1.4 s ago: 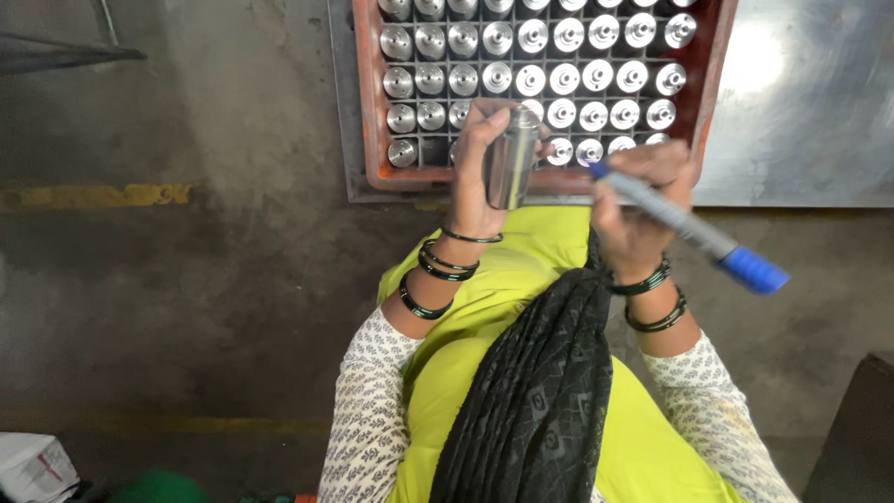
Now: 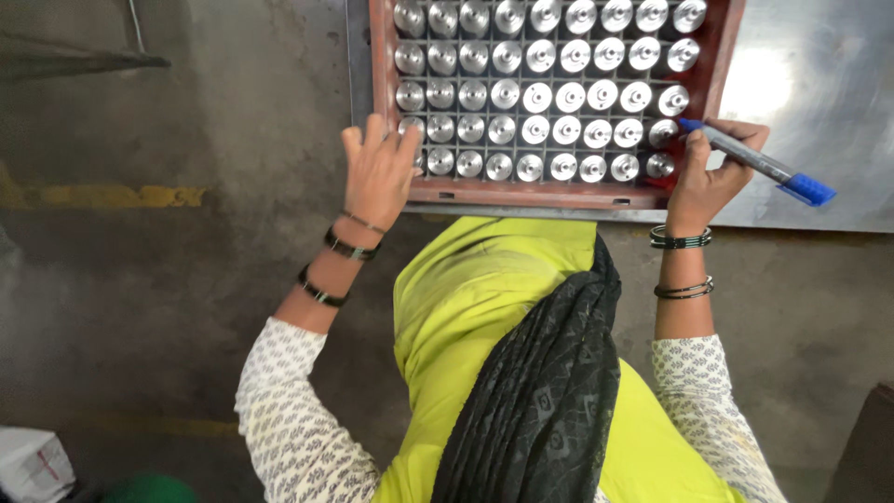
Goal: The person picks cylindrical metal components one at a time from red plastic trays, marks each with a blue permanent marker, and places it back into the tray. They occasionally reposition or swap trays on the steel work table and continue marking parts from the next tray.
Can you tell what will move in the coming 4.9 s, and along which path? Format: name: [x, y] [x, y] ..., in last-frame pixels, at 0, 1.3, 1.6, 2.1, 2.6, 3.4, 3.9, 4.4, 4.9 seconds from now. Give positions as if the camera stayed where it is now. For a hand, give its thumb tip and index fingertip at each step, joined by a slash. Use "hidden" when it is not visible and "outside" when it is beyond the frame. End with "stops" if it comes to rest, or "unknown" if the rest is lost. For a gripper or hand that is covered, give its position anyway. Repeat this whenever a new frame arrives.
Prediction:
blue permanent marker: [754, 161] [654, 253] [640, 271] [662, 248] [770, 200] [721, 132] [640, 149] [694, 103] [651, 128]
steel cylinder: [413, 162] [536, 168] [536, 167] [541, 162] [546, 150] [440, 133] hidden hidden hidden
left hand: [419, 162]/[416, 127] [528, 131]/[561, 131] [523, 119]/[560, 115] [526, 96]/[555, 109] [540, 93]/[563, 100] [494, 134]/[487, 107] [656, 163]/[665, 157] [708, 119]/[714, 102] [628, 124]/[678, 82]
right hand: [699, 129]/[714, 134] [583, 195]/[605, 183] [575, 207]/[593, 195] [588, 186]/[607, 173] [686, 135]/[721, 132] [710, 98]/[723, 89] outside outside outside

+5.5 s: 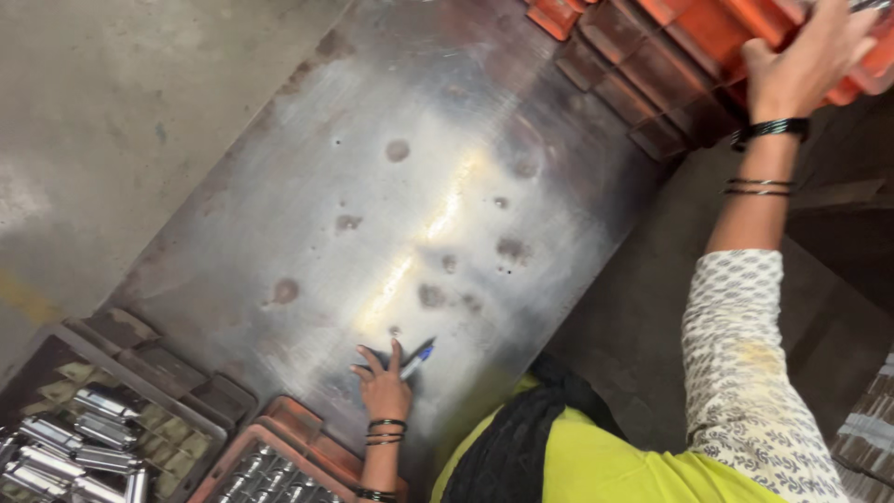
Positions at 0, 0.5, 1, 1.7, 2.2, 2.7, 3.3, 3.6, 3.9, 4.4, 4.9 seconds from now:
blue permanent marker: [411, 366] [372, 333] [579, 121] [608, 99] [605, 138] [568, 175] [506, 246] [467, 290] [444, 327] [427, 321] [408, 336]
red tray of steel cylinders: [845, 28] [834, 36] outside outside outside outside [663, 55] [593, 158] [544, 271] [538, 318] [542, 270]
stack of red and brown trays: [677, 70] [677, 70] [668, 59] [679, 49] [684, 84] [635, 113] [571, 199] [514, 272] [461, 358] [441, 364] [442, 374]
left hand: [396, 379]/[394, 337] [384, 317]/[373, 308] [592, 77]/[597, 86] [630, 59]/[645, 67] [618, 108]/[634, 118] [581, 152]/[595, 157] [516, 232]/[526, 239] [473, 271]/[488, 276] [443, 302]/[452, 290] [430, 296]/[442, 292] [419, 327]/[420, 295]
right hand: [768, 55]/[813, 2] [704, 61]/outside [734, 60]/[775, 7] [787, 21]/[805, 23] [803, 55]/[817, 24] [745, 73]/[751, 47] [690, 140]/[684, 113] [617, 233]/[605, 204] [528, 383]/[512, 325] [536, 439]/[540, 417] [555, 369]/[564, 371]

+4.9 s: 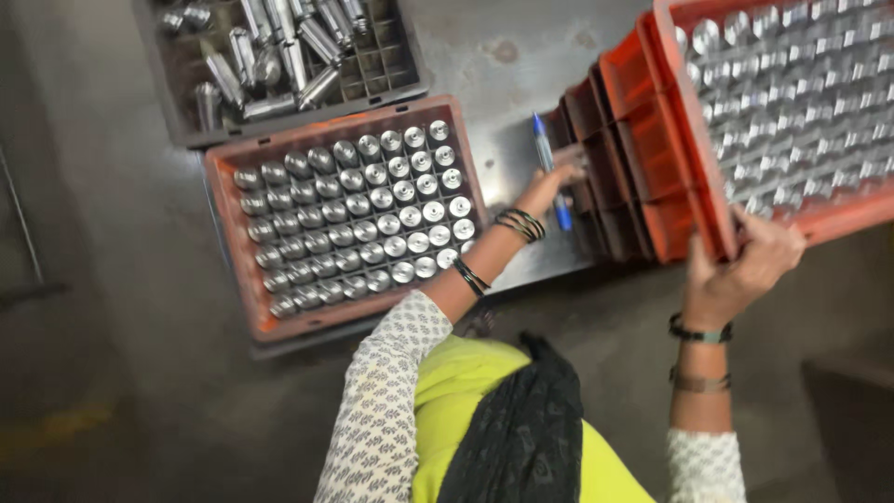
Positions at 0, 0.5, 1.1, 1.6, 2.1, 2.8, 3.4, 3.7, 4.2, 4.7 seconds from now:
blue permanent marker: [552, 172] [549, 201] [579, 178] [541, 179] [525, 214] [518, 195] [552, 160] [459, 187] [393, 211] [388, 184]
red tray of steel cylinders: [796, 105] [770, 165] [773, 138] [777, 122] [747, 152] [708, 152] [713, 130] [631, 151] [585, 165] [581, 149]
stack of red and brown trays: [622, 168] [618, 183] [630, 184] [593, 166] [567, 186] [616, 150] stops
left hand: [579, 160]/[585, 147] [589, 181]/[582, 191] [609, 163]/[604, 171] [575, 163]/[573, 172] [547, 187]/[555, 204] [552, 190]/[555, 167] [583, 147]/[576, 141] [490, 172]/[492, 169] [418, 187]/[419, 201] [405, 173]/[400, 180]
right hand: [703, 231]/[732, 218] [709, 263]/[732, 273] [701, 263]/[726, 281] [651, 247]/[680, 260] [636, 290]/[668, 309] [583, 283]/[624, 296] [597, 278]/[642, 285] [510, 312]/[548, 310] [728, 112]/[747, 109] [738, 80]/[727, 90]

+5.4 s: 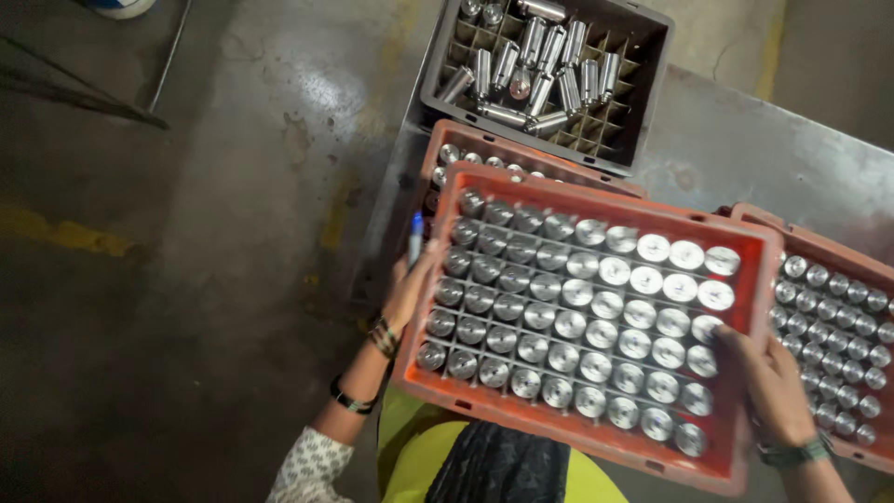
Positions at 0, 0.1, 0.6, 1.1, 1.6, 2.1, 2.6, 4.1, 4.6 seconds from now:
blue permanent marker: [413, 254] [378, 256] [357, 262] [354, 234] [371, 187] [376, 216] [398, 210] [596, 309] [622, 315]
red tray of steel cylinders: [580, 319] [536, 314] [505, 315] [503, 301] [516, 254] [541, 233] [556, 223] [527, 238] [527, 238]
steel cylinder: hidden hidden hidden hidden hidden hidden hidden [454, 190] [424, 117]
left hand: [430, 251]/[431, 274] [399, 249]/[400, 269] [372, 255]/[376, 260] [373, 229]/[372, 246] [389, 184]/[393, 200] [394, 211]/[400, 221] [413, 213]/[415, 213] [494, 261]/[482, 251] [434, 112]/[435, 81]
right hand: [724, 337]/[716, 339] [675, 333]/[670, 339] [626, 334]/[622, 336] [628, 319]/[626, 318] [640, 263]/[641, 273] [638, 299]/[667, 284] [660, 296]/[681, 278] [573, 279]/[585, 259] [575, 281]/[592, 269]

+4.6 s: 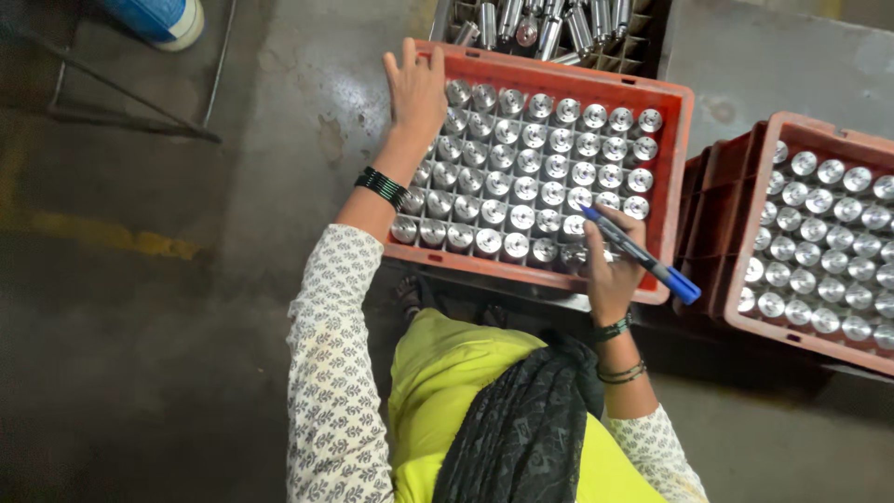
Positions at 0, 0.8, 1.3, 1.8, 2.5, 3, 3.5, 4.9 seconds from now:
blue permanent marker: [640, 254] [665, 274] [602, 284] [586, 294] [550, 284] [523, 301] [575, 271] [556, 301]
steel cylinder: [430, 89] [468, 185] [486, 213] [482, 227] [487, 225] [477, 224] [438, 90] hidden
steel cylinder: [457, 94] [457, 94] [457, 94] [457, 94] [457, 94] [457, 94] [457, 94] [477, 230]
left hand: [439, 84]/[436, 52] [454, 163]/[479, 170] [483, 195]/[492, 179] [481, 202]/[495, 201] [486, 192]/[498, 199] [473, 185]/[487, 195] [450, 107]/[452, 71] [470, 195]/[493, 203]
right hand: [588, 225]/[604, 211] [610, 235]/[628, 235] [556, 248]/[572, 243] [536, 260]/[554, 249] [508, 252]/[520, 237] [489, 264]/[500, 252] [535, 238]/[549, 229] [505, 267]/[523, 255]

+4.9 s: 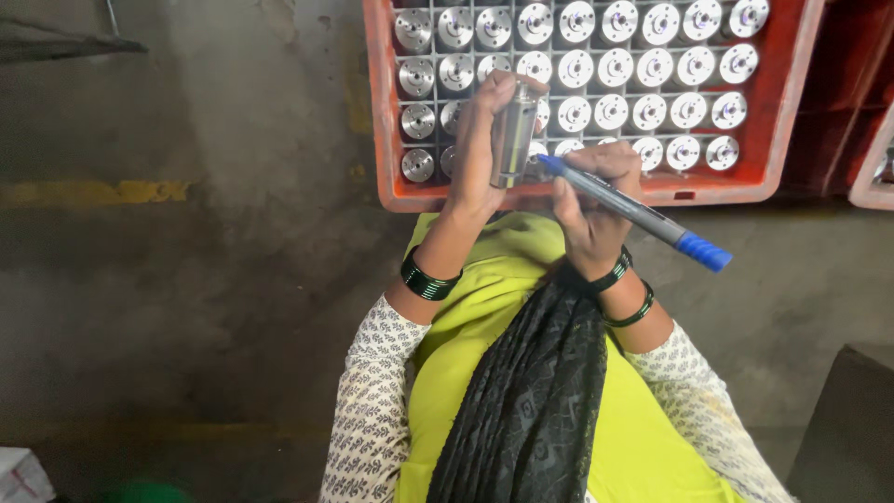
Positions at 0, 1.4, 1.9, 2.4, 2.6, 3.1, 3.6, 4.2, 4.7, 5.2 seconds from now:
blue permanent marker: [633, 212] [655, 191] [640, 191] [646, 182] [653, 180] [634, 225] [609, 227] [630, 243] [627, 200] [636, 194]
steel cylinder: [514, 137] [481, 31] hidden hidden hidden hidden hidden hidden hidden hidden
steel cylinder: hidden hidden hidden outside [444, 35] [509, 147] [504, 151] [504, 150] hidden hidden
left hand: [494, 85]/[527, 88] [481, 34]/[450, 3] outside outside [439, 0]/outside [505, 103]/[523, 97] [483, 85]/[518, 105] [494, 99]/[505, 95] unknown
right hand: [558, 176]/[581, 158] [587, 154]/[604, 140] [583, 147]/[600, 134] [585, 143]/[600, 131] [586, 144]/[603, 133] [559, 183]/[579, 166] [539, 189]/[561, 169] [559, 195]/[576, 182] [570, 155]/[589, 139] [578, 150]/[600, 133]

